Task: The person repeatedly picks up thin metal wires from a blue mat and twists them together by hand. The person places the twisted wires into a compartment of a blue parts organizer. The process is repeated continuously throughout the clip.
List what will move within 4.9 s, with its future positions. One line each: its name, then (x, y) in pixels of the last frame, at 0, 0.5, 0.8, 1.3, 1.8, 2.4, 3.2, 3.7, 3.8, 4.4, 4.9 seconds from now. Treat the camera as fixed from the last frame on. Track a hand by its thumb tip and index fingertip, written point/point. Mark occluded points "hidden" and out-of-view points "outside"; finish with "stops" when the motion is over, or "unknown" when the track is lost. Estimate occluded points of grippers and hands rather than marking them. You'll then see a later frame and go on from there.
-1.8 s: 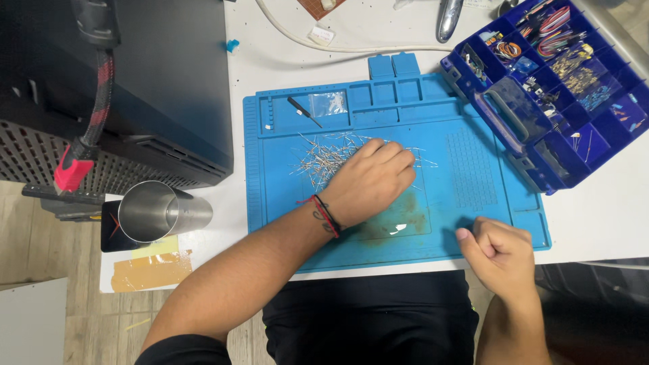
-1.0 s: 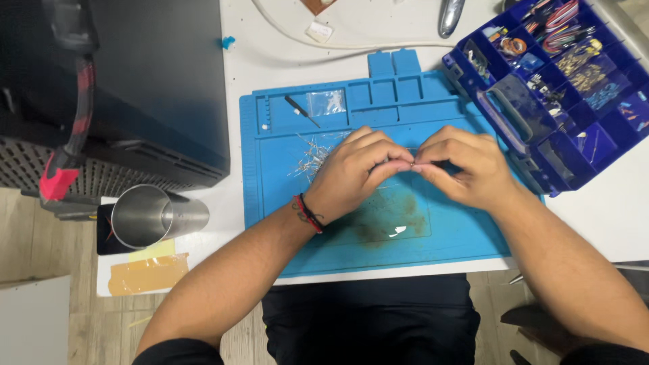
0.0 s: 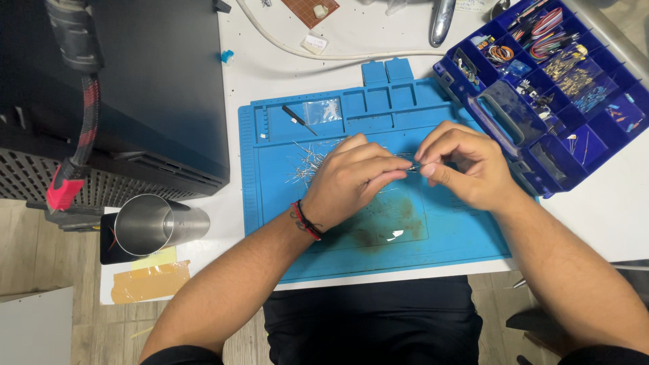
left hand: (404, 174)/(409, 164) (404, 175)/(408, 151) (408, 180)/(412, 148) (405, 182)/(410, 161) (394, 166)/(399, 148) (379, 160)/(395, 145) (401, 176)/(404, 160) (402, 169)/(402, 168) (401, 169)/(403, 168) (403, 173)/(406, 172) (404, 174)/(406, 172)
right hand: (418, 168)/(424, 166) (430, 167)/(433, 152) (421, 168)/(423, 163) (610, 66)/(617, 57) (602, 70)/(605, 53) (423, 165)/(427, 160) (410, 163)/(418, 165) (410, 166)/(411, 165) (411, 165)/(412, 165) (412, 173)/(415, 172) (413, 177)/(412, 172)

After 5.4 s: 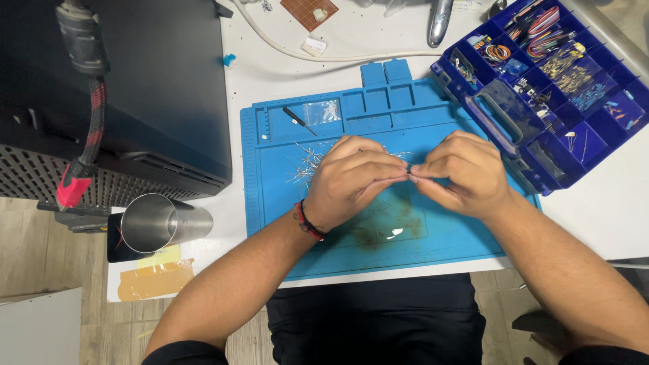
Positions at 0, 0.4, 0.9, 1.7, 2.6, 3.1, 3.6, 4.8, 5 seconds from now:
right hand: (409, 174)/(412, 172) (410, 174)/(412, 174) (411, 171)/(413, 171) (414, 177)/(424, 180) (415, 184)/(417, 183) (430, 171)/(430, 171) unknown

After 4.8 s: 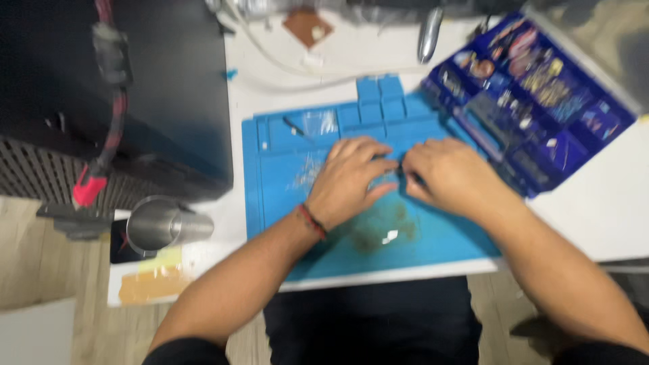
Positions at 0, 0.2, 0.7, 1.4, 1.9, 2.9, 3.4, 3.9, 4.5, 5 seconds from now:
thin metal wire: hidden hidden (400, 167) (403, 180) (404, 182) stops
left hand: (391, 189)/(393, 171) (392, 179)/(393, 174) (394, 172)/(396, 168) (393, 178)/(396, 177) (394, 181)/(398, 182) (395, 189)/(397, 187) (397, 191)/(401, 185) (396, 187)/(397, 185) (396, 191)/(399, 187) (396, 184)/(400, 185)
right hand: (405, 186)/(415, 179) (398, 181)/(409, 179) (402, 171)/(405, 171) (401, 178)/(406, 179) (398, 182)/(402, 181) stops

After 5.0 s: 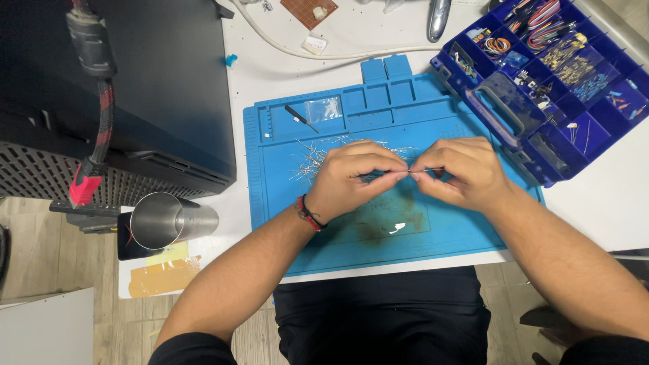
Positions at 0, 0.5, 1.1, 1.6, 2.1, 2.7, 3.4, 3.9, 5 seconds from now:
thin metal wire: (410, 171) (409, 174) (413, 176) (414, 176) (416, 181) (589, 70) hidden hidden hidden
thin metal wire: hidden hidden hidden hidden hidden hidden hidden (400, 156) (410, 163)
left hand: (403, 170)/(408, 172) (404, 171)/(408, 174) (407, 177)/(411, 178) (407, 177)/(414, 176) (411, 180)/(415, 180) (399, 164)/(406, 153) (383, 163)/(384, 159) (395, 158)/(395, 154) (402, 162)/(405, 160)
right hand: (409, 169)/(411, 170) (409, 171)/(413, 173) (408, 174)/(417, 178) (408, 175)/(416, 178) (411, 177)/(418, 179) (619, 57)/(606, 54) (404, 172)/(408, 159) (403, 157)/(403, 153) (412, 163)/(414, 162)

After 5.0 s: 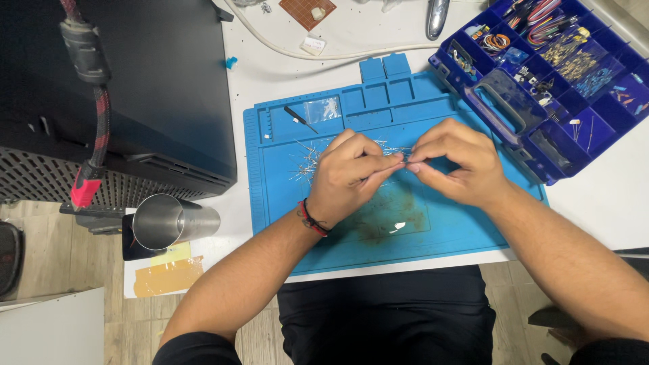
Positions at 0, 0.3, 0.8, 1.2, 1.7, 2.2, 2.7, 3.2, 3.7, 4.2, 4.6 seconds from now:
left hand: (398, 161)/(401, 159) (401, 165)/(402, 164) (398, 164)/(399, 163) (398, 162)/(399, 161) (396, 162)/(396, 159) (398, 163)/(397, 162) (399, 165)/(398, 164) (399, 166)/(400, 165) (400, 165)/(396, 155) (375, 160)/(393, 152) (380, 166)/(383, 155)
right hand: (409, 162)/(410, 161) (410, 164)/(410, 164) (412, 161)/(415, 160) (412, 162)/(416, 157) (407, 162)/(410, 156) (408, 161)/(410, 160) (411, 158)/(415, 159) (410, 160)/(414, 160) (559, 71)/(541, 75) (610, 47)/(619, 15) (420, 144)/(422, 138)

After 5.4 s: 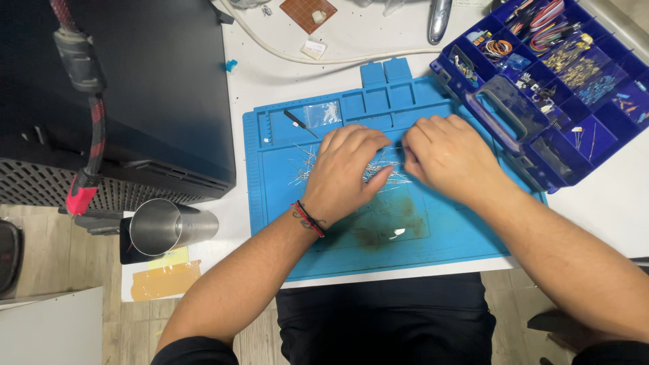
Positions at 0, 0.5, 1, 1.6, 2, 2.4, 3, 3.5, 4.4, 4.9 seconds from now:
thin metal wire: hidden (397, 161) (404, 168) (406, 174) (400, 178) (407, 176) (406, 175) (408, 164) hidden hidden
left hand: (389, 167)/(389, 144) (391, 161)/(392, 159) (397, 171)/(401, 167) (399, 177)/(402, 176) (402, 181)/(406, 174) (398, 178)/(402, 175) (398, 177)/(400, 174) (393, 168)/(395, 165) (376, 152)/(383, 151) (371, 171)/(380, 154)
right hand: (404, 150)/(417, 148) (401, 165)/(404, 158) (409, 171)/(411, 167) (409, 174)/(413, 172) (410, 177)/(413, 175) (408, 172)/(416, 174) (409, 173)/(416, 172) (425, 154)/(425, 156) (638, 43)/(641, 1) (398, 180)/(403, 164)

